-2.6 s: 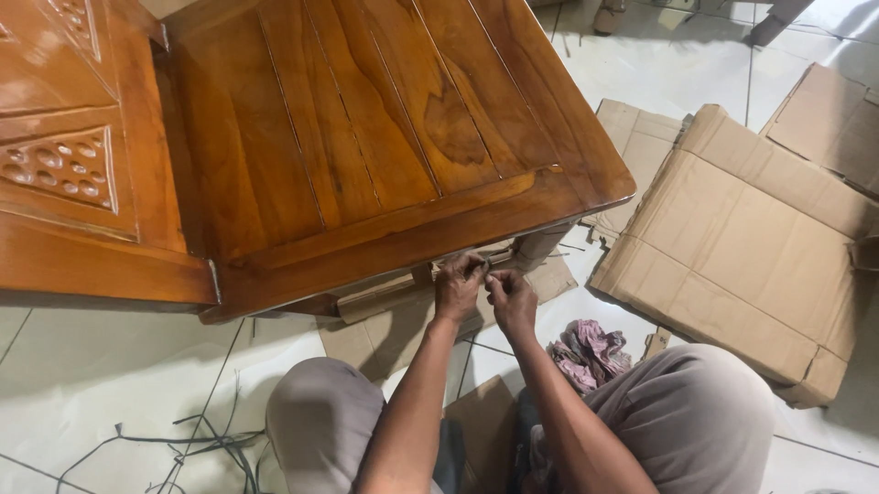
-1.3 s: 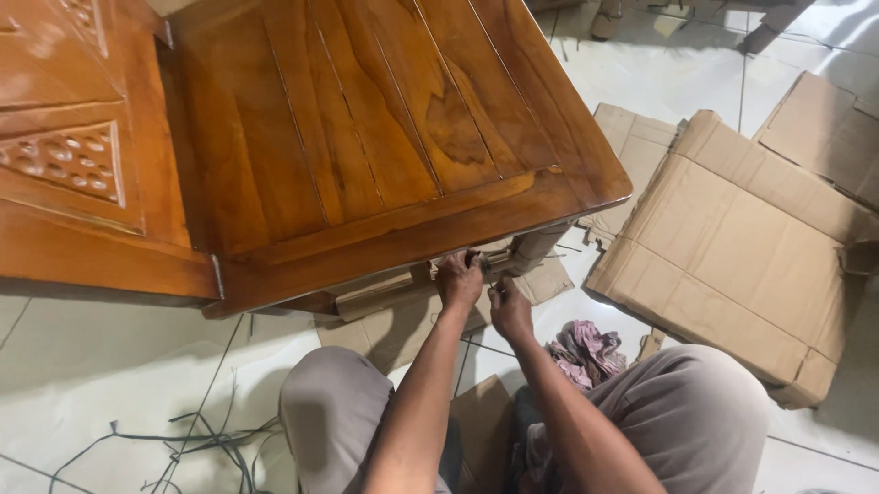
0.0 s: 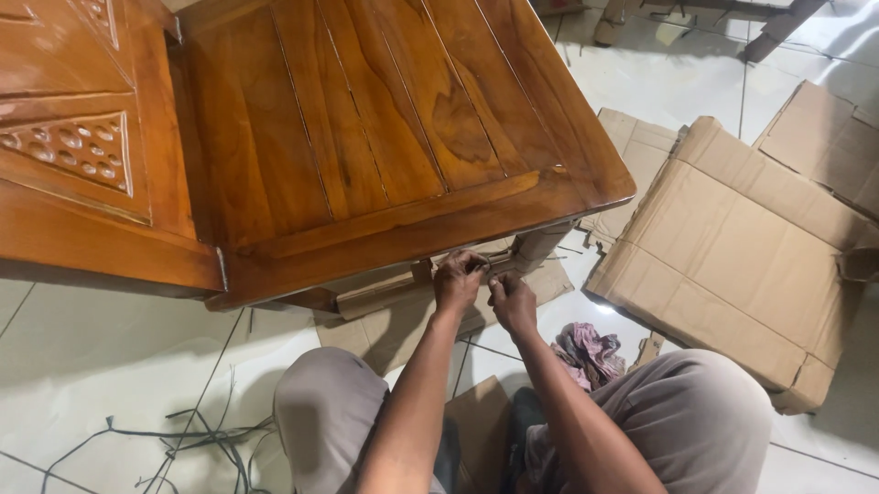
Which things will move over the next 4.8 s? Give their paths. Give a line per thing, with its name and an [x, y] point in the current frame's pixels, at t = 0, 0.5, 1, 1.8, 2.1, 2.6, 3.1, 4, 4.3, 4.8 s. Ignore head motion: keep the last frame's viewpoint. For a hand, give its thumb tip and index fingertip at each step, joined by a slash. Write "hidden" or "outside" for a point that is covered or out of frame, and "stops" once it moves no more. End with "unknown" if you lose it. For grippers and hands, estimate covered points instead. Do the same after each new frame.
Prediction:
right hand: [494, 280]/[492, 283] [493, 274]/[494, 271] [496, 278]/[496, 274] [503, 271]/[508, 271] [502, 271]/[504, 275] [500, 273]/[498, 269] stops

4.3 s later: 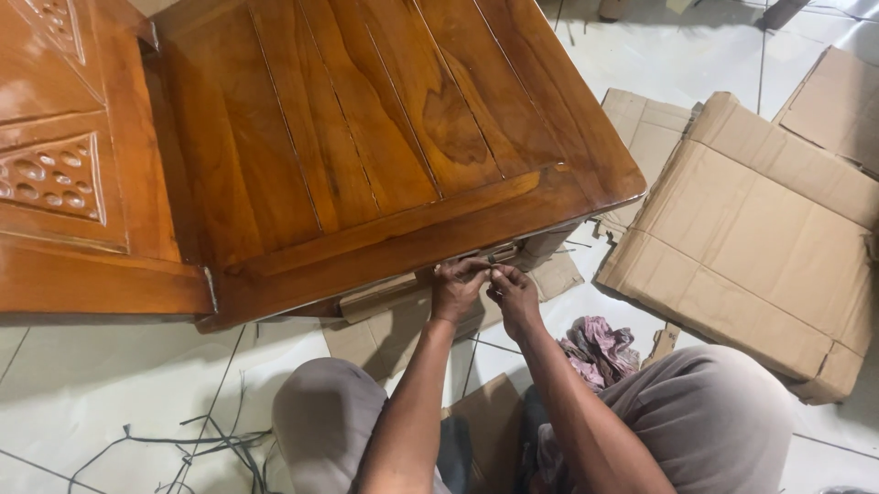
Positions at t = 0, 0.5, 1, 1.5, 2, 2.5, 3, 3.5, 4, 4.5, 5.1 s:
left hand: [490, 273]/[491, 268] [485, 271]/[488, 266] [480, 266]/[483, 263] [487, 268]/[484, 265] [485, 264]/[479, 267] [491, 260]/[488, 257] [471, 293]/[474, 285] [446, 335]/[446, 329] [399, 398]/[398, 392] [340, 460]/[336, 454] [294, 492]/[281, 489]
right hand: [492, 271]/[492, 270] [493, 271]/[494, 269] [501, 280]/[503, 273] [491, 281]/[497, 286] [494, 284]/[497, 289] [497, 320]/[500, 327] [490, 349]/[491, 348] [481, 363]/[479, 359] [440, 396]/[437, 389] [393, 449]/[393, 441] [349, 479]/[351, 470]

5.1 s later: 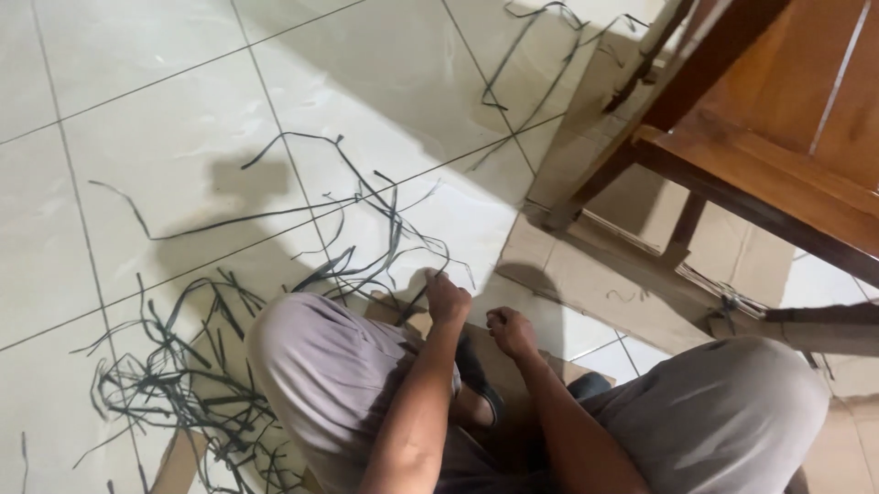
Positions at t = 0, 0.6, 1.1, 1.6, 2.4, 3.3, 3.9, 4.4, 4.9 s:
black tie strip: [327, 268] [327, 268] [327, 268] [327, 268] [340, 227] [407, 273] [463, 282] [486, 288] [513, 258]
left hand: [457, 288]/[444, 278] [484, 285]/[481, 270] [455, 304]/[444, 297] [356, 280]/[345, 284] [338, 246]/[341, 238] [410, 264]/[402, 260] [419, 284]/[413, 267] [409, 294]/[391, 271] [479, 263]/[477, 263]
right hand: [491, 321]/[490, 318] [495, 262]/[483, 270] [473, 268]/[476, 264] [461, 288]/[463, 284] [462, 298]/[462, 295] [422, 287]/[422, 278] [473, 266]/[474, 268] [494, 271]/[496, 272] [514, 272]/[517, 275]

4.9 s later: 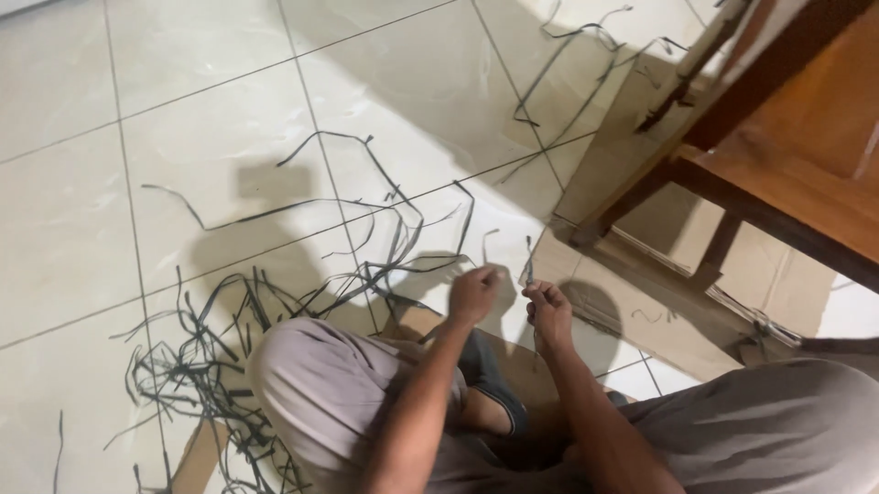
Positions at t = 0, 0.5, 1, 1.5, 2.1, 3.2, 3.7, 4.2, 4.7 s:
black tie strip: [529, 274] [613, 301] [653, 306] [707, 303] [714, 295] [650, 291] [638, 291] [657, 287] [656, 306]
left hand: [494, 277]/[492, 277] [607, 277]/[606, 271] [655, 279]/[674, 263] [666, 273]/[678, 262] [653, 277]/[666, 260] [655, 268]/[652, 250] [654, 254]/[643, 255] [670, 264]/[651, 262] [649, 279]/[657, 256]
right hand: [529, 289]/[532, 292] [604, 308]/[602, 321] [650, 310]/[645, 311] [710, 303]/[711, 303] [727, 289]/[724, 300] [683, 266]/[676, 274] [666, 270]/[666, 275] [677, 269]/[666, 277] [639, 307]/[635, 309]

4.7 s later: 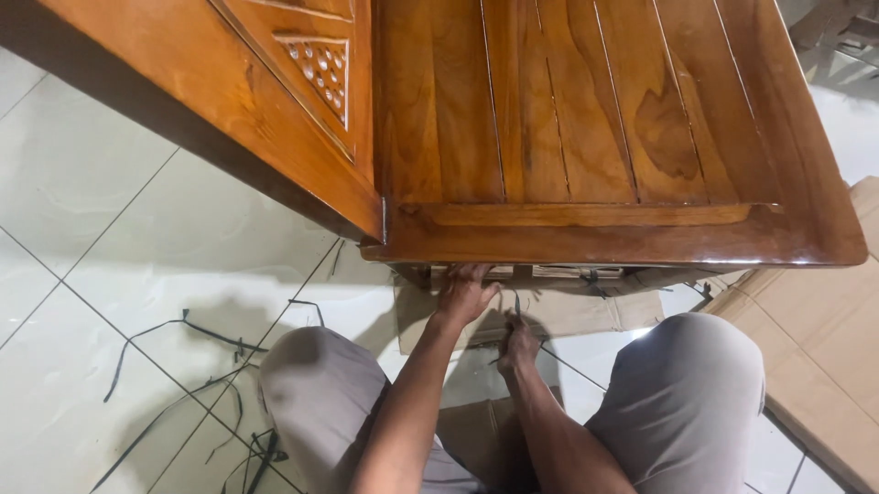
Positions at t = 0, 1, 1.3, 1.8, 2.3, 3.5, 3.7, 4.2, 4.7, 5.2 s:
black tie strip: [516, 309] [489, 325] [490, 311] [498, 286] [543, 308] [556, 294] [553, 297] [552, 294] [558, 290] [561, 288]
left hand: [499, 287]/[492, 263] [490, 276]/[489, 279] [492, 263]/[486, 264] [496, 256]/[490, 261] [535, 280]/[510, 241] [563, 265]/[544, 278] [556, 263]/[545, 276] [550, 272]/[545, 277] [562, 268]/[564, 266] [561, 284]/[565, 278]
right hand: [511, 309]/[510, 311] [498, 292]/[495, 289] [495, 293]/[496, 293] [502, 294]/[495, 295] [541, 324]/[536, 325] [554, 288]/[562, 286] [555, 289]/[561, 285] [559, 286]/[564, 284] [561, 301]/[555, 302] [562, 298]/[565, 292]

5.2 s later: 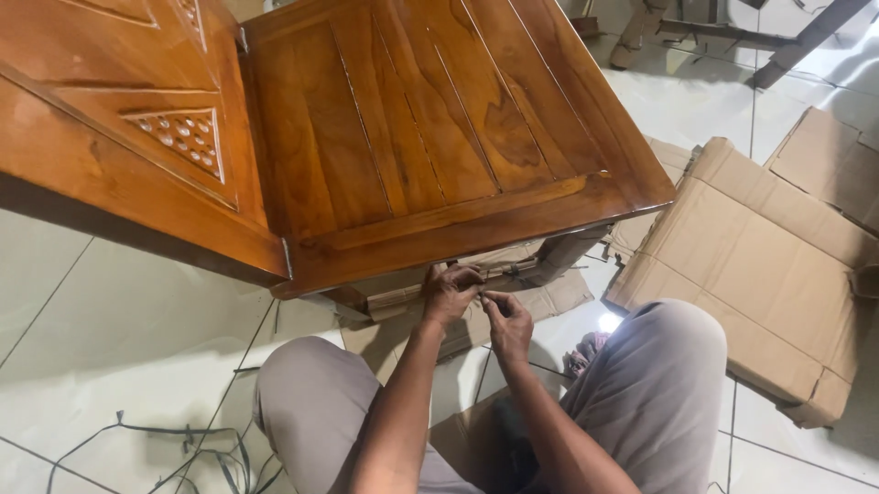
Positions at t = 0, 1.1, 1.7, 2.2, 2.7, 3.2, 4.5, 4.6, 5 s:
black tie strip: [481, 292] [483, 283] [488, 276] [482, 274] [478, 273] [474, 276] [477, 279] [477, 280] [472, 274]
left hand: [481, 288]/[483, 283] [480, 285]/[483, 279] [484, 278]/[484, 272] [477, 262]/[473, 272] [476, 261]/[459, 280] [462, 262]/[457, 285] [479, 274]/[478, 273] [478, 272]/[478, 272] [472, 269]/[475, 272]
right hand: [482, 301]/[484, 295] [488, 285]/[492, 288] [491, 280]/[488, 280] [488, 280]/[486, 285] [483, 279]/[486, 277] [484, 294]/[487, 299] [481, 290]/[484, 294] [481, 292]/[483, 293] [482, 299]/[474, 287]

